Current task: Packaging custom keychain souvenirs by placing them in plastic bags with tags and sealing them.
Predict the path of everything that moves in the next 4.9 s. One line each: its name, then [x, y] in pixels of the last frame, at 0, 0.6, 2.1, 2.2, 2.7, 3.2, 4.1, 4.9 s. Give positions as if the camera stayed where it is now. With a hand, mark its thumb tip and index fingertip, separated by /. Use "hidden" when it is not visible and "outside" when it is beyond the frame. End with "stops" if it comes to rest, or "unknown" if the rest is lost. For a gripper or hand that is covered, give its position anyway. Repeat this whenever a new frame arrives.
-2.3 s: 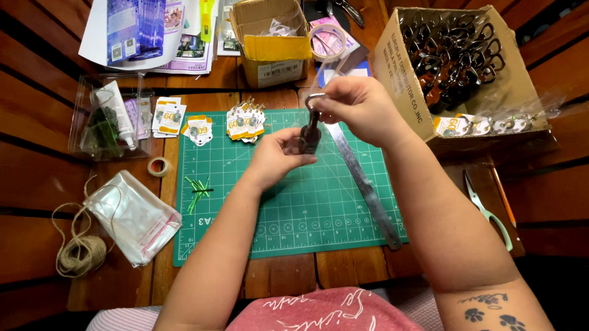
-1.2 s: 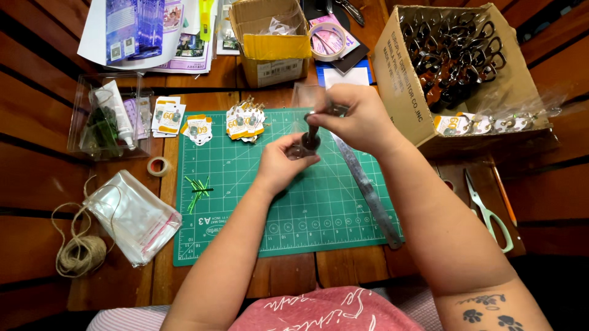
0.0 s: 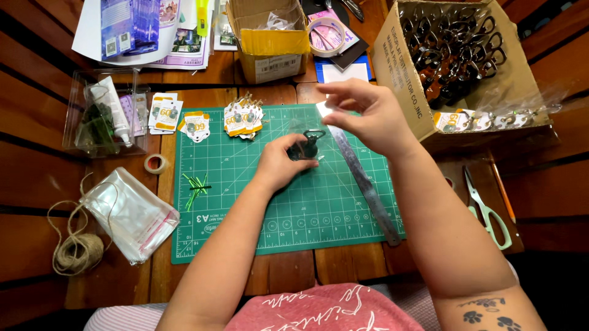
dark bottle-shaped opener souvenir: [309, 146] [310, 150] [310, 150] [310, 150] [312, 153] [311, 155] [310, 156] [309, 162]
clear plastic bag: [306, 131] [310, 134] [317, 137] stops
left hand: [317, 166]/[307, 141] [319, 147]/[308, 126] [315, 135]/[313, 124] [316, 133]/[315, 122] [318, 136]/[319, 126] [313, 138]/[314, 123] [323, 143]/[318, 134] [321, 142]/[320, 135]
right hand: [319, 116]/[320, 93] [332, 126]/[333, 124] [329, 136]/[331, 127] [328, 135]/[329, 127] [325, 134]/[326, 126] [317, 140]/[321, 129] [321, 133]/[323, 122] [319, 151]/[314, 117]

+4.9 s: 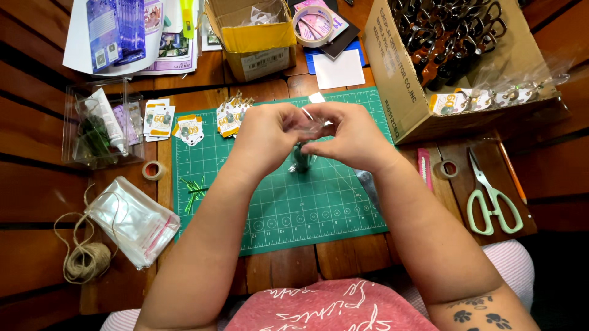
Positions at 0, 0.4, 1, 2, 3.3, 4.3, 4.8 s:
dark bottle-shaped opener souvenir: [301, 157] [301, 161] [300, 164] [300, 156] [296, 145] stops
left hand: [309, 136]/[306, 129] [311, 133]/[304, 129] [306, 140]/[302, 123] [302, 142]/[301, 112] [308, 124]/[311, 117] [308, 121]/[306, 114] [305, 120]/[304, 117]
right hand: [307, 146]/[298, 112] [301, 138]/[295, 121] [302, 138]/[299, 131] [298, 129]/[301, 122] [309, 120]/[308, 88] [308, 124]/[306, 122] [313, 120]/[312, 116]

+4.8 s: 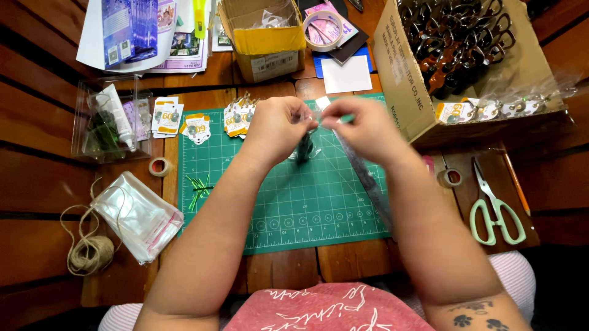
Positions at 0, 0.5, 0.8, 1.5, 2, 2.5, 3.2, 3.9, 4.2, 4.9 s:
dark bottle-shaped opener souvenir: [304, 147] [302, 149] [301, 149] [299, 155] [294, 137] [290, 137] [289, 135] [291, 138] [292, 144] [307, 148]
clear plastic bag: [307, 134] [305, 135] [305, 137] [300, 148] [301, 123] [294, 122] [292, 120] [295, 121] [296, 130] [309, 139]
left hand: [312, 123]/[312, 119] [315, 121]/[307, 124] [314, 118]/[303, 126] [305, 121]/[308, 130] [298, 102]/[308, 108] [305, 103]/[302, 106] [301, 104]/[300, 105] [304, 109]/[304, 107] [306, 115]/[300, 120] [322, 122]/[314, 116]
right hand: [321, 123]/[320, 119] [311, 107]/[306, 113] [307, 121]/[309, 118] [298, 162]/[305, 148] [221, 213]/[195, 204] [196, 208]/[176, 199] [196, 202]/[183, 195] [203, 191]/[195, 188] [244, 188]/[239, 186] [318, 132]/[319, 128]

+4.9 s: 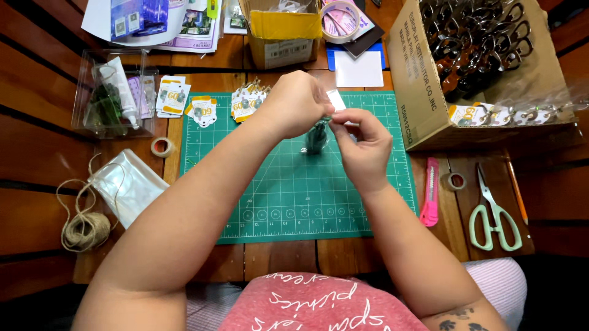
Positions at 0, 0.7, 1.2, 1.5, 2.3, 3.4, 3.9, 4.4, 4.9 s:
dark bottle-shaped opener souvenir: [317, 138] [314, 140] [318, 137] [319, 137] [319, 136] [325, 137] [327, 137] stops
clear plastic bag: [319, 130] [316, 131] [321, 126] [323, 125] [323, 123] [330, 123] stops
left hand: [334, 113]/[327, 107] [331, 111]/[324, 107] [320, 119]/[326, 115] [320, 120]/[327, 112] [321, 123]/[326, 115] [327, 117]/[331, 108] [327, 114]/[327, 116] [327, 121]/[328, 111] [329, 121]/[328, 111]
right hand: [331, 123]/[333, 118] [325, 117]/[331, 124] [328, 112]/[336, 118] [330, 113]/[345, 101] [332, 117]/[353, 68] [341, 117]/[332, 74] [341, 115]/[332, 86] [340, 120]/[333, 91] [336, 121]/[333, 98]

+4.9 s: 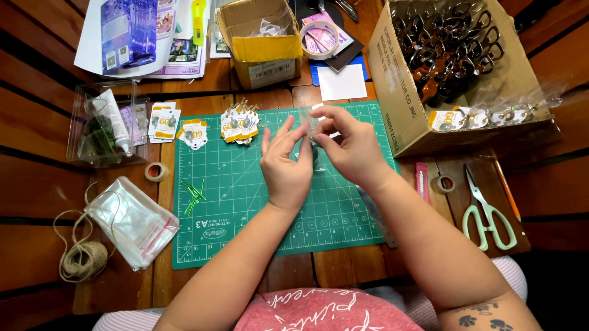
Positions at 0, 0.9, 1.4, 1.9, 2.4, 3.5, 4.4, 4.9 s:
clear plastic bag: [311, 137] [314, 142] [311, 143] [310, 143] [312, 139] [312, 142] [320, 141] [321, 143]
left hand: [311, 137]/[309, 127] [316, 140]/[313, 133] [313, 139]/[309, 131] [311, 137]/[310, 131] [315, 141]/[305, 134] [309, 138]/[311, 141] [316, 141]/[315, 142] [323, 143]/[324, 141]
right hand: [318, 136]/[313, 114] [325, 135]/[322, 119] [317, 139]/[315, 132] [316, 135]/[315, 136] [319, 131]/[316, 139] [316, 138]/[313, 142] [335, 125]/[333, 123] [261, 293]/[254, 285]

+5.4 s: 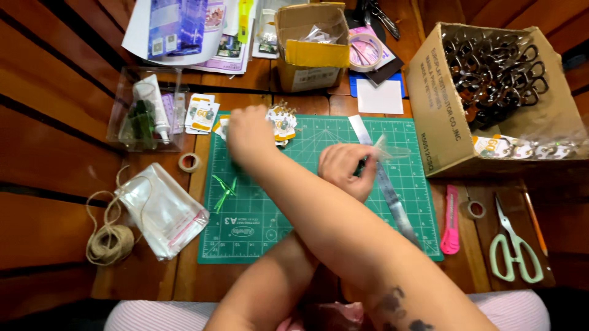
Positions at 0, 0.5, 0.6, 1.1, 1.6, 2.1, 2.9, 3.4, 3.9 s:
clear plastic bag: [379, 153] [379, 150] [380, 149] [381, 147] [389, 148] [373, 145] stops
white and orange 60 tag: hidden hidden hidden hidden [271, 129] [405, 171] [386, 171] stops
right hand: [234, 129]/[235, 132] [256, 104]/[262, 108] [259, 104]/[262, 109] [266, 109]/[264, 112] [277, 127]/[283, 140] [401, 143]/[398, 133] [382, 148]/[386, 135] [381, 142]/[384, 128] [375, 147]/[385, 124]

